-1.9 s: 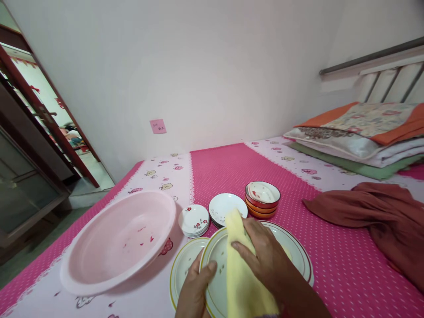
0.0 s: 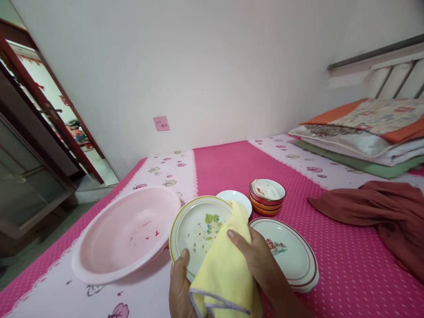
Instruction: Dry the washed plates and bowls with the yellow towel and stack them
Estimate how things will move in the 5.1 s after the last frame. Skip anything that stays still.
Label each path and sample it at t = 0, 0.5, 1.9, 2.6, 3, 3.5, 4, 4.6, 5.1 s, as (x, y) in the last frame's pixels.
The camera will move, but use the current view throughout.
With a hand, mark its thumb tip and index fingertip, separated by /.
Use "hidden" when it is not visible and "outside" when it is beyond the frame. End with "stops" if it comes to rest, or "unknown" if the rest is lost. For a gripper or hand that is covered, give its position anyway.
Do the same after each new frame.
yellow towel: (227, 268) (257, 277) (259, 286) (237, 268) (247, 268) (253, 269) (224, 250) (227, 250) (220, 237)
yellow-rimmed floral plate: (205, 238) (227, 274) (225, 288) (205, 250) (214, 253) (223, 267) (211, 250) (219, 252) (226, 255)
left hand: (192, 246)/(200, 233) (208, 255)/(207, 237) (214, 263)/(220, 254) (183, 243)/(180, 236) unknown
right hand: (227, 227)/(225, 226) (241, 246)/(230, 234) (242, 271)/(230, 259) (232, 232)/(225, 227) (238, 233)/(231, 226) (242, 228)/(236, 219) (222, 242)/(220, 220) (243, 271)/(226, 263) (223, 258)/(208, 241)

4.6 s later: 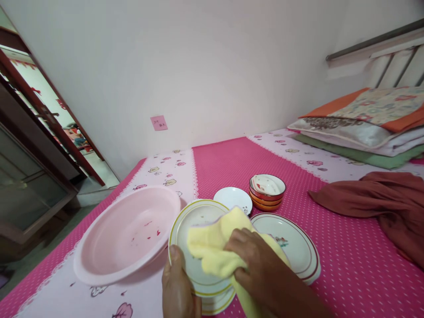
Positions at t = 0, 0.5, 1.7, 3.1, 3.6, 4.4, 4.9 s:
yellow towel: (227, 247) (219, 235) (235, 251) (268, 267) (239, 271) (209, 247) (265, 234)
yellow-rimmed floral plate: (219, 250) (226, 252) (211, 250) (221, 261) (194, 241) (197, 251) (207, 236)
right hand: (243, 268)/(226, 260) (223, 255)/(207, 239) (244, 265)/(231, 254) (243, 229)/(237, 224) (224, 239)/(213, 227) (212, 258)/(197, 249) (266, 209)/(264, 199)

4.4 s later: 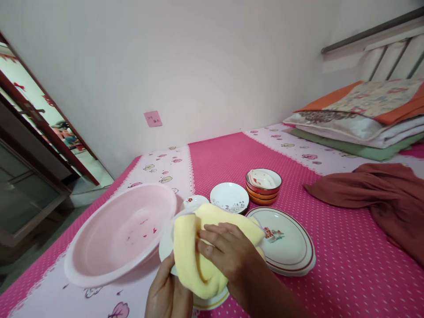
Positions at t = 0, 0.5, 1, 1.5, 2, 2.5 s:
yellow towel: (205, 243) (262, 228) (234, 216) (235, 252) (241, 263) (262, 287)
yellow-rimmed floral plate: (193, 247) (203, 232) (226, 247) (203, 230) (192, 230) (217, 233)
left hand: (170, 241)/(179, 227) (193, 245)/(180, 227) (231, 254)/(223, 230) (199, 243)/(183, 225) (178, 244)/(181, 225) (184, 239)/(200, 221)
right hand: (208, 254)/(193, 246) (263, 203)/(260, 193) (235, 226)/(225, 205) (234, 217)/(231, 211) (235, 222)/(232, 216) (241, 216)/(231, 213)

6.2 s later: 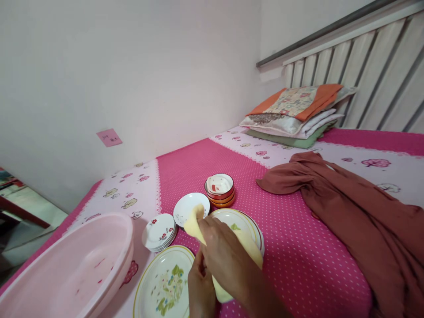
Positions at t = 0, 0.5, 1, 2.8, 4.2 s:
yellow towel: (222, 249) (221, 258) (225, 277) (210, 276) (181, 225)
yellow-rimmed floral plate: (167, 288) (167, 288) (167, 288) (151, 305) (142, 300)
left hand: (207, 247)/(207, 245) (202, 232)/(202, 226) (216, 255)/(211, 250) (151, 281)/(153, 285) (162, 272)/(165, 259)
right hand: (212, 241)/(195, 231) (195, 258)/(179, 240) (203, 233)/(203, 235) (195, 236)/(193, 227) (168, 260)/(167, 227)

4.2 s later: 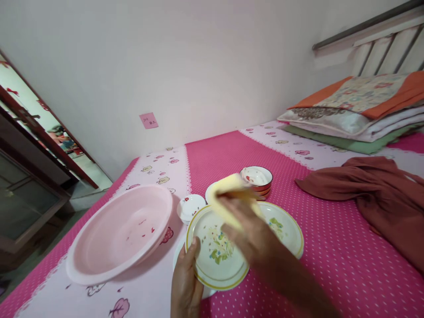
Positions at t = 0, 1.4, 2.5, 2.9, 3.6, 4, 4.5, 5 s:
yellow towel: (233, 200) (210, 239) (245, 276) (237, 265) (227, 265) (234, 259) (248, 265) (228, 260)
yellow-rimmed floral plate: (217, 247) (203, 258) (224, 276) (214, 259) (200, 237) (205, 233) (217, 259) (199, 240)
left hand: (202, 238)/(202, 229) (185, 237)/(179, 226) (211, 245)/(212, 231) (199, 237)/(193, 225) (177, 238)/(172, 233) (185, 237)/(181, 227) (204, 242)/(202, 234) (179, 236)/(177, 228)
right hand: (223, 226)/(218, 200) (241, 228)/(237, 223) (222, 238)/(226, 233) (225, 218)/(228, 218) (220, 212)/(218, 208) (228, 211)/(223, 205) (230, 224)/(224, 222) (223, 212)/(217, 210)

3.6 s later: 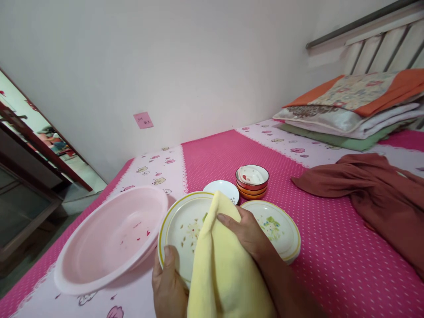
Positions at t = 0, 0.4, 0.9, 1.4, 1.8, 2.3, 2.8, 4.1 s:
yellow towel: (224, 269) (231, 262) (245, 267) (225, 263) (215, 262) (246, 264) (231, 263) (253, 273)
yellow-rimmed floral plate: (195, 240) (200, 236) (213, 264) (195, 243) (185, 236) (210, 264) (198, 252) (215, 279)
left hand: (171, 242)/(167, 236) (180, 241)/(177, 229) (199, 245)/(198, 236) (174, 240)/(172, 231) (164, 244)/(166, 236) (192, 246)/(190, 234) (175, 242)/(172, 232) (195, 246)/(196, 236)
right hand: (216, 213)/(214, 209) (224, 212)/(219, 205) (226, 226)/(220, 223) (219, 213)/(213, 211) (213, 212)/(208, 212) (225, 226)/(217, 222) (217, 216)/(212, 213) (227, 241)/(216, 228)

